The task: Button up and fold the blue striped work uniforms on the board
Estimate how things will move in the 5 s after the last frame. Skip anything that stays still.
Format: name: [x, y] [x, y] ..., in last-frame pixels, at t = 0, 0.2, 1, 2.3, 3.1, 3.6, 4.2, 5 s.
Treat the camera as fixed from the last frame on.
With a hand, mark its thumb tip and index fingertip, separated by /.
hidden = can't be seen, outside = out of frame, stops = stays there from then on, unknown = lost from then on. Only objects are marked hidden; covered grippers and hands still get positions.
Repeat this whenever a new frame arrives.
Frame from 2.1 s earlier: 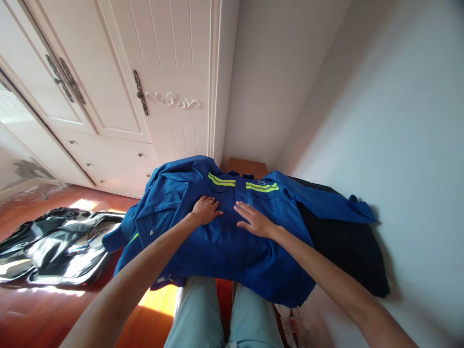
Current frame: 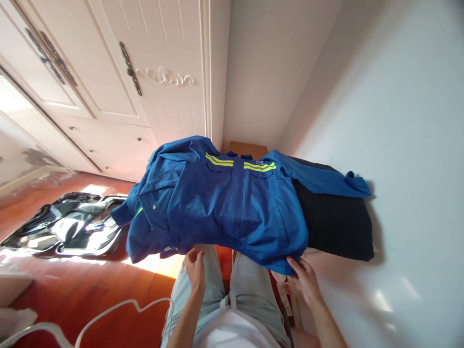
blue work jacket with yellow stripes: [236, 203] [239, 212] [234, 214] [239, 198] [243, 200] [241, 201] [244, 192] [245, 192]
left hand: [198, 249]/[198, 246] [193, 242]/[195, 235] [161, 259]/[159, 258] [186, 207]/[185, 208] [257, 168]/[257, 157] [249, 166]/[248, 159] [266, 166]/[269, 160] [264, 157]/[260, 157]
right hand: [288, 259]/[290, 259] [300, 265]/[297, 263] [305, 250]/[300, 254] [342, 215]/[340, 211] [355, 172]/[351, 170] unknown

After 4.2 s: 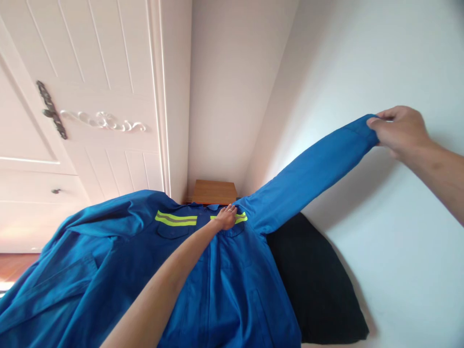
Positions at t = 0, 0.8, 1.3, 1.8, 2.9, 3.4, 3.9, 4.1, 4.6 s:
blue work jacket with yellow stripes: [210, 271] [212, 265] [213, 270] [211, 270] [202, 273] [201, 278] [199, 281] [198, 286] [195, 299]
left hand: [235, 217]/[238, 209] [233, 205]/[229, 204] [247, 222]/[249, 216] [235, 213]/[233, 215] [217, 273]/[211, 281] [191, 327]/[176, 346] unknown
right hand: [366, 123]/[370, 120] [351, 141]/[366, 146] [315, 142]/[314, 135] [199, 309]/[192, 299] [238, 208]/[238, 203] [251, 233]/[249, 221] [253, 243]/[248, 232] [253, 241]/[249, 230] [215, 296]/[210, 270]

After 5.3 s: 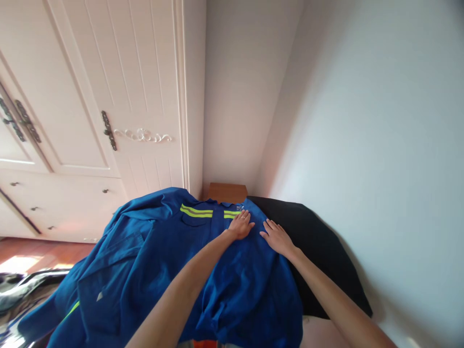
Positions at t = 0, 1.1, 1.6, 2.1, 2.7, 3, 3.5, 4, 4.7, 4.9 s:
blue work jacket with yellow stripes: [221, 263] [207, 267] [199, 266] [190, 263] [200, 269] [208, 273] [215, 268] [211, 260] [210, 253] [211, 254]
left hand: [253, 225]/[251, 216] [114, 205]/[110, 223] unknown
right hand: [261, 232]/[263, 223] [197, 244]/[195, 227] [172, 248]/[171, 233] [168, 185]/[183, 166] [218, 197]/[216, 187] [251, 245]/[246, 235] [262, 317]/[243, 294] unknown

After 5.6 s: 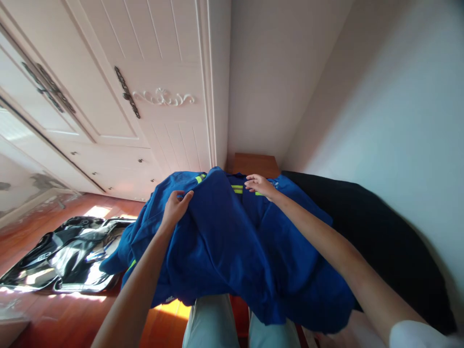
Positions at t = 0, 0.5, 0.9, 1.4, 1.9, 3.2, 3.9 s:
blue work jacket with yellow stripes: [246, 242] [254, 245] [252, 249] [251, 250] [253, 248] [251, 250] [251, 252]
left hand: [192, 191]/[186, 194] [238, 288]/[227, 279] [240, 293]/[237, 291] [249, 311]/[249, 301] [241, 314]/[238, 308] [267, 314]/[255, 286] [244, 302]/[242, 298]
right hand: [245, 182]/[245, 180] [282, 298]/[282, 277] [274, 314]/[275, 310] [284, 301]/[282, 295] [269, 268]/[274, 272] [269, 305]/[271, 290] [275, 296]/[273, 283]

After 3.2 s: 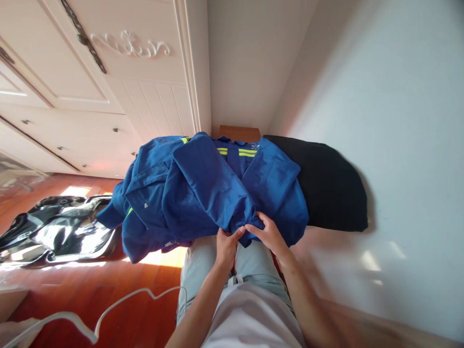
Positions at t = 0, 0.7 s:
left hand: [245, 227]/[237, 217] [228, 223]/[227, 225]

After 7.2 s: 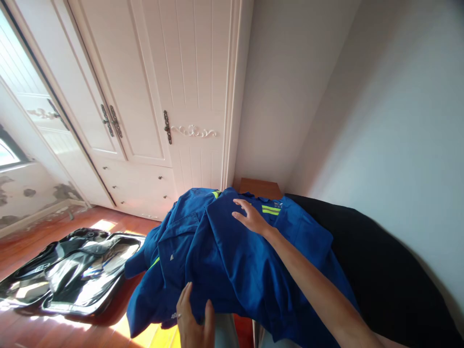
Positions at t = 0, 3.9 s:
blue work jacket with yellow stripes: [255, 256] [260, 266]
left hand: [204, 300]/[190, 285] outside/[191, 344]
right hand: [232, 211]/[231, 199] outside

